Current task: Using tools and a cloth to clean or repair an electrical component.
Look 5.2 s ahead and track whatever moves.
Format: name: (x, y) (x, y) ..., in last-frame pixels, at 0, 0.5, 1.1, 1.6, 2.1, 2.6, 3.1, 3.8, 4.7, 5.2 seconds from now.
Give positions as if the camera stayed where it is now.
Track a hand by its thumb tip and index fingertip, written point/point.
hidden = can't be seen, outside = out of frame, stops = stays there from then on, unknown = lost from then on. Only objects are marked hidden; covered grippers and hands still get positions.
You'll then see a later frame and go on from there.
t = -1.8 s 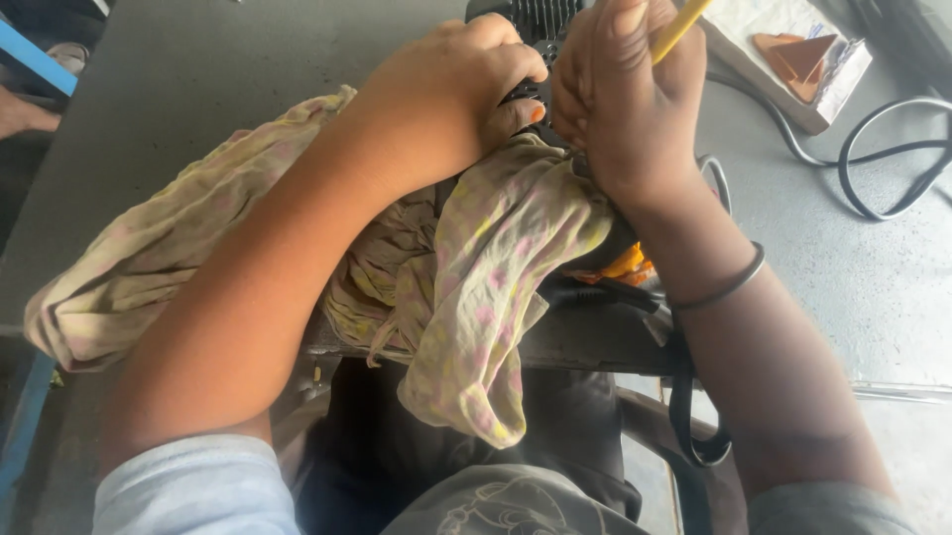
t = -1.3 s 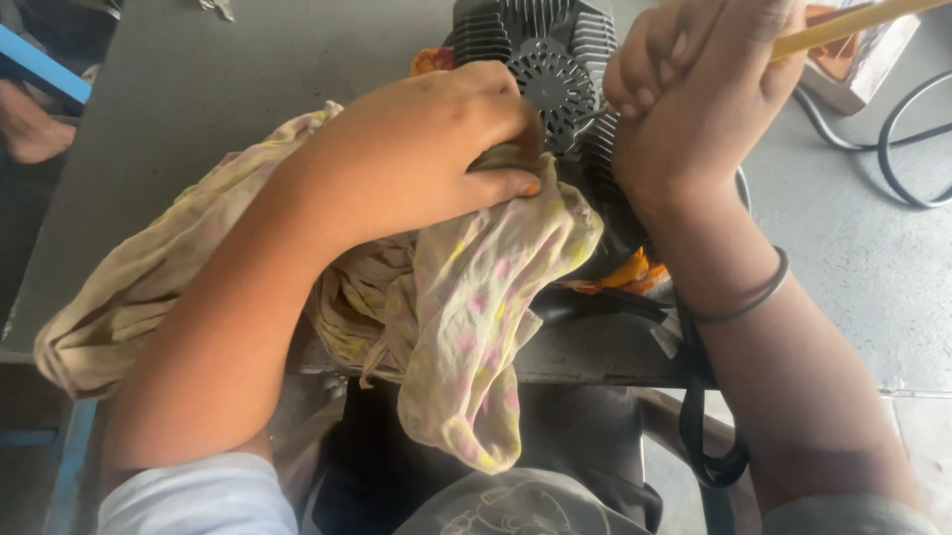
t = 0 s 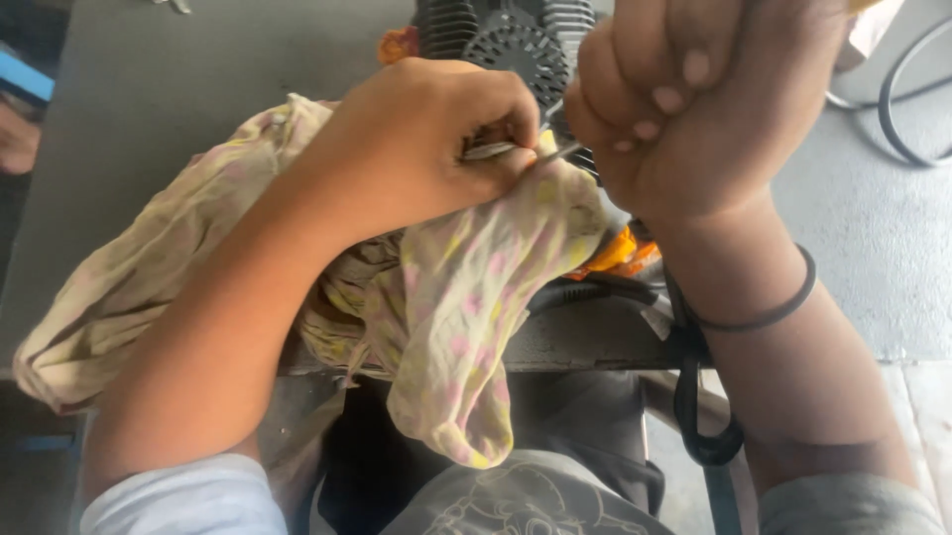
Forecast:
beige cloth with pink and yellow dots: (461, 282) (472, 295) (465, 303) (465, 303) (465, 303) (463, 318) (478, 273) (474, 294) (448, 282) (477, 252)
long yellow screwdriver with green handle: (860, 4) (728, 4) outside outside outside outside outside outside outside outside
left hand: (530, 162)/(516, 138) (523, 161)/(507, 111) (508, 121)/(497, 59) (507, 118)/(493, 64) (534, 182)/(515, 65) (548, 201)/(538, 141) (528, 63)/outside outside outside outside
right hand: outside/(710, 86) outside/(628, 135) outside/(601, 109) outside/(598, 51) outside/(672, 46) outside outside outside outside outside

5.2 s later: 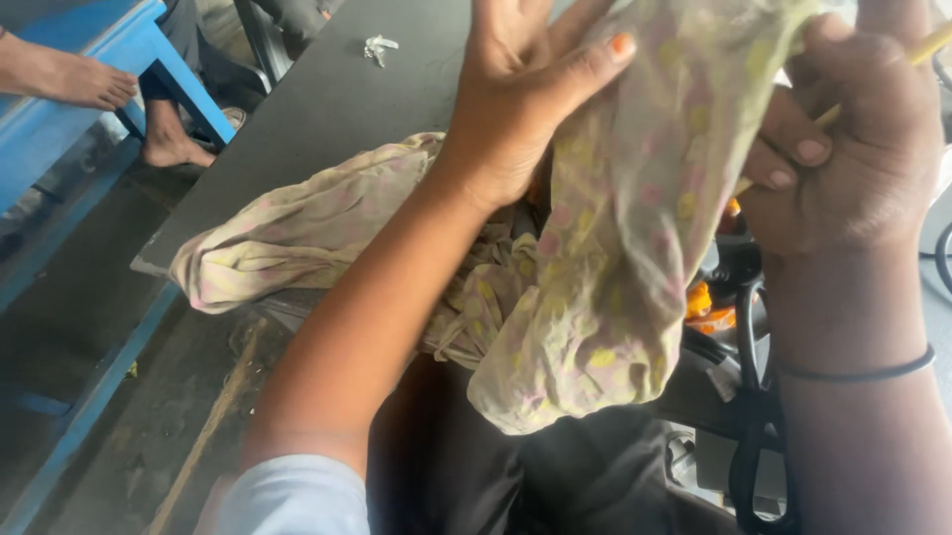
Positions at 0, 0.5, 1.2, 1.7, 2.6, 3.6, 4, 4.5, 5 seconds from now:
beige cloth with pink and yellow dots: (610, 260) (537, 297) (526, 348) (522, 324) (558, 319) (562, 327) (562, 305) stops
long yellow screwdriver with green handle: (925, 48) (690, 40) (677, 70) (780, 56) (730, 142) (700, 167) (700, 187) (708, 102) (801, 15)
left hand: (613, 52)/outside (550, 19)/outside (637, 136)/(657, 109) (684, 137)/(673, 116) (652, 163)/(673, 137) (660, 163)/(665, 150) (550, 51)/(530, 59) (558, 101)/(534, 102) (539, 87)/(522, 92)
right hand: (843, 39)/(855, 3) (666, 99)/(647, 86) (655, 130)/(625, 122) (690, 106)/(728, 58) (941, 59)/(858, 132) (874, 61)/(835, 99) (858, 67)/(813, 127) (695, 70)/(671, 128) (737, 71)/(696, 138)

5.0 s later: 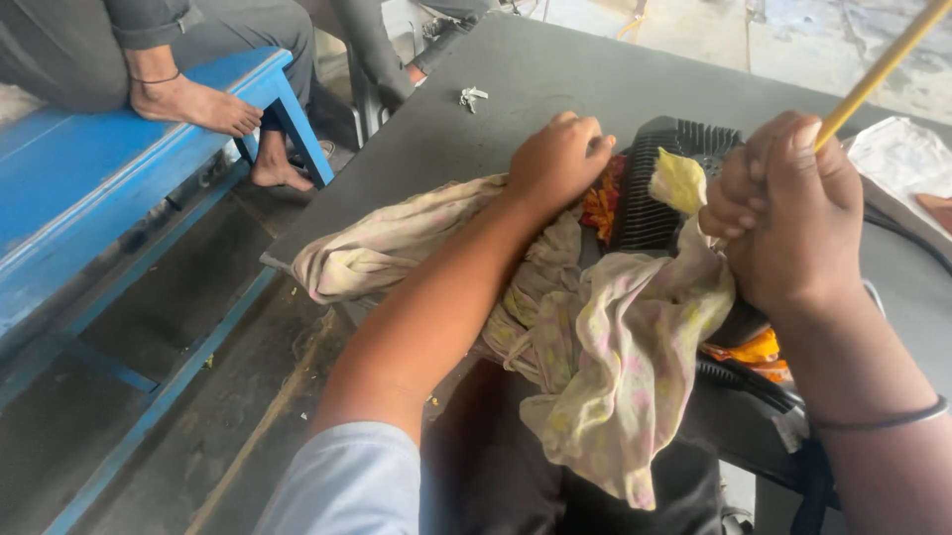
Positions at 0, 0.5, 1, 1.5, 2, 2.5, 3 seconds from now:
long yellow screwdriver with green handle: (866, 86) (863, 123) (849, 115) (837, 48) (826, 70) (865, 40) (908, 96)
left hand: (609, 138)/(591, 142) (602, 136)/(583, 141) (594, 132)/(577, 138) (610, 137)/(592, 143) (615, 146)/(594, 152) (651, 127)/(633, 132) (701, 244)/(704, 230)
right hand: (806, 129)/(763, 186) (802, 111)/(776, 194) (718, 173)/(748, 180) (731, 164)/(750, 160) (739, 158)/(747, 155) (742, 157)/(756, 156) (817, 141)/(831, 134)

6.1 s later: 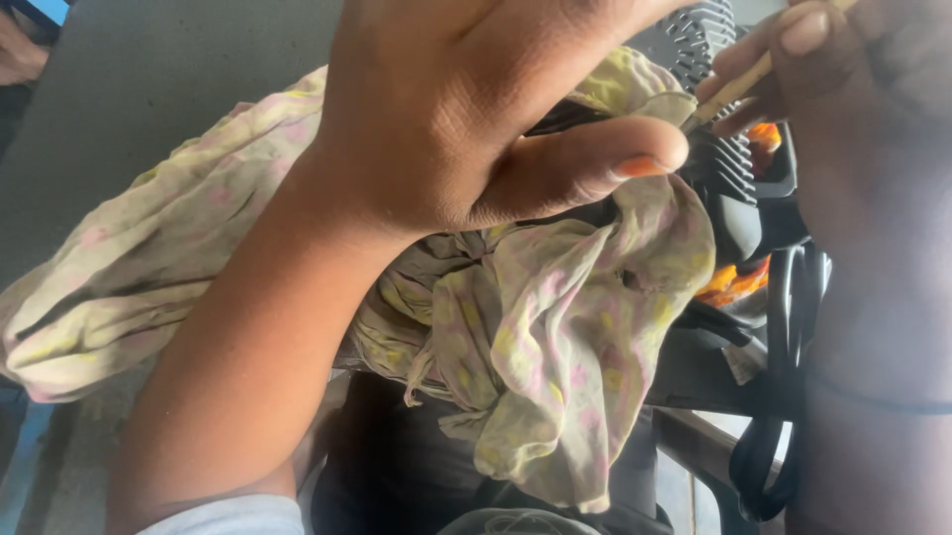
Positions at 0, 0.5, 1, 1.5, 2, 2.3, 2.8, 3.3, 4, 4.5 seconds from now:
beige cloth with pink and yellow dots: hidden (545, 307) (540, 307) (541, 298) (534, 300) (541, 322) (537, 309) (535, 297) (522, 309) (522, 301)
long yellow screwdriver with green handle: (751, 77) outside outside outside outside outside outside outside outside outside
right hand: (814, 45)/(757, 80) outside (752, 20)/(777, 9) (739, 34)/(756, 15) (742, 25)/(762, 8) (743, 30)/(762, 25) (724, 44)/(741, 25) (718, 27)/(732, 12) (693, 46)/(711, 32) (693, 31)/(713, 21)

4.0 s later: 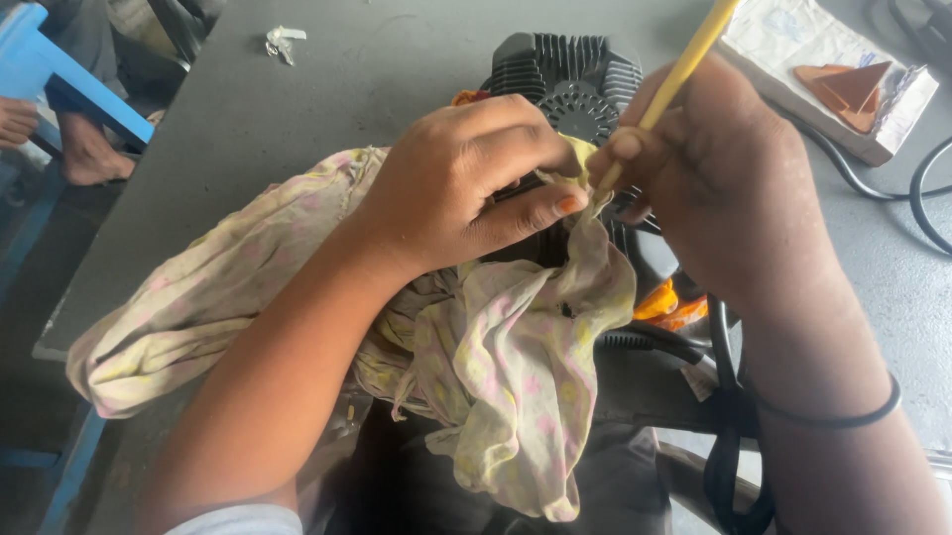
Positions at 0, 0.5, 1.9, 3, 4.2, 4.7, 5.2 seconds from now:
beige cloth with pink and yellow dots: (506, 342) (508, 343) (539, 332) (520, 338) (537, 328) (525, 340) (530, 331)
long yellow screwdriver with green handle: (687, 62) outside (718, 114) (693, 4) (720, 3) outside outside
left hand: (586, 209)/(557, 173) (573, 203)/(568, 141) (615, 225)/(640, 193) (589, 218)/(577, 193) (596, 224)/(593, 200) (598, 239)/(598, 212) (593, 226)/(595, 204)
right hand: (617, 145)/(627, 136) (611, 136)/(624, 130) (680, 156)/(680, 161) (596, 158)/(623, 142) outside unknown

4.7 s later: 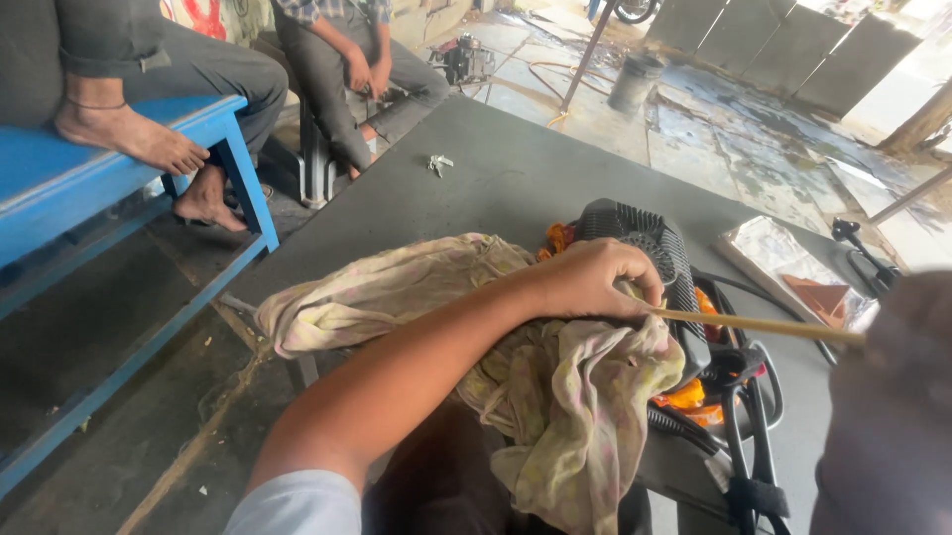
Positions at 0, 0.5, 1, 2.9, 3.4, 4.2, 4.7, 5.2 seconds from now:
long yellow screwdriver with green handle: (736, 185) (738, 174) (739, 165) hidden hidden (745, 153) (750, 199) (812, 246)
left hand: (650, 317)/(649, 301) (645, 310)/(646, 298) (645, 303)/(644, 289) (663, 287)/(646, 285) (656, 311)/(657, 277) (651, 299)/(639, 289) (639, 317)/(645, 286) (635, 304)/(631, 291)

